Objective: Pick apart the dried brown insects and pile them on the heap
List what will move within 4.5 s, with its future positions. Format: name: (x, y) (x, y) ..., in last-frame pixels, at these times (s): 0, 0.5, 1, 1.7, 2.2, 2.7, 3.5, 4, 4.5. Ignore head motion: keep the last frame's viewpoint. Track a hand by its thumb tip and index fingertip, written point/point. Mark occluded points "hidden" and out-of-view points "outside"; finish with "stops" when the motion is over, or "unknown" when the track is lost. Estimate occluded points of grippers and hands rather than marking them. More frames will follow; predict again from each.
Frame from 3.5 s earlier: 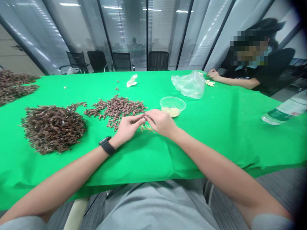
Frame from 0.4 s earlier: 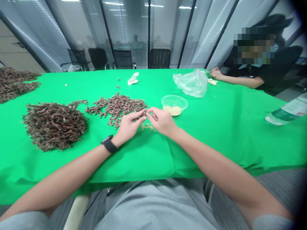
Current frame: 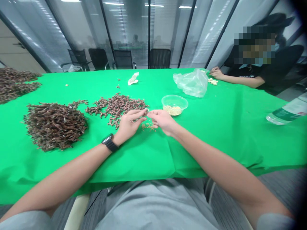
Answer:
left hand: (146, 119)/(148, 110) (147, 118)/(147, 110) (146, 119)/(148, 110) (147, 118)/(147, 109) (142, 115)/(147, 108) (143, 114)/(141, 111) (141, 114)/(140, 117) stops
right hand: (146, 114)/(150, 117) (147, 115)/(147, 116) (146, 115)/(150, 117) (147, 114)/(148, 116) (146, 113)/(149, 116) (142, 116)/(141, 118) (145, 118)/(147, 121) (141, 119)/(145, 123) (143, 120)/(146, 123)

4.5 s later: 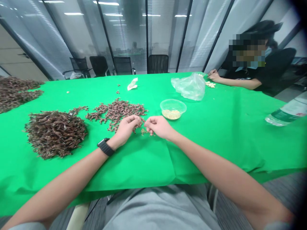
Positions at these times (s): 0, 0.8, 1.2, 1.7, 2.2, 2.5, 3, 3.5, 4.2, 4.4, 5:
left hand: (141, 120)/(141, 123) (143, 121)/(141, 124) (142, 120)/(141, 123) (142, 121)/(141, 123) (139, 118)/(140, 119) (141, 116)/(142, 116) (142, 119)/(142, 124) stops
right hand: (142, 125)/(146, 128) (143, 127)/(145, 130) (142, 124)/(145, 128) (142, 125)/(145, 129) (141, 122)/(145, 127) (141, 123)/(145, 127) (146, 122)/(147, 121) (141, 123)/(146, 125) stops

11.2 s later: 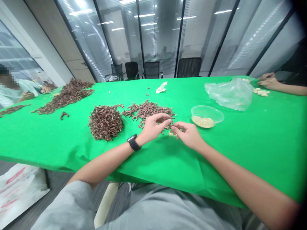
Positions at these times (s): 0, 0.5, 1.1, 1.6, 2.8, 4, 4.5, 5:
dried brown insect: (171, 123) (139, 135) (90, 105) (102, 105) hidden hidden hidden hidden
dried brown insect: hidden hidden hidden hidden hidden (151, 111) (160, 119) (170, 125)
left hand: (172, 121)/(172, 119) (137, 133)/(139, 127) (88, 101)/(87, 100) (100, 101)/(101, 101) (145, 113)/(144, 112) (153, 108)/(151, 111) (162, 118)/(158, 119) (171, 127)/(169, 126)
right hand: (171, 128)/(170, 131) (172, 127)/(173, 131) (172, 127)/(174, 133) (171, 128)/(174, 133) (174, 129)/(173, 129) (175, 131)/(175, 132) (178, 130)/(177, 132) (175, 128)/(176, 129)

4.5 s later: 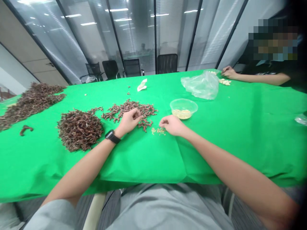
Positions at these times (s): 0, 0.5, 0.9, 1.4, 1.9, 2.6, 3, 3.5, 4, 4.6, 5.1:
dried brown insect: (141, 118) (152, 123) (154, 124) (153, 120) (153, 121) (154, 122) (154, 122) (153, 121) (155, 122) (156, 122) (150, 123)
left hand: (143, 117)/(140, 118) (152, 124)/(151, 123) (154, 126)/(154, 124) (153, 123)/(153, 117) (154, 122)/(155, 118) (155, 124)/(157, 119) (157, 126)/(158, 119) (156, 126)/(157, 117) (156, 125)/(158, 120) (156, 125)/(156, 126) (150, 119)/(150, 124)
right hand: (161, 126)/(160, 128) (156, 124)/(158, 126) (154, 124)/(155, 126) (157, 119)/(156, 121) (156, 121)/(156, 123) (156, 121)/(156, 124) (156, 122)/(155, 125) (154, 121)/(154, 123) (155, 121)/(156, 118) (156, 121)/(157, 120) (163, 132)/(163, 132)

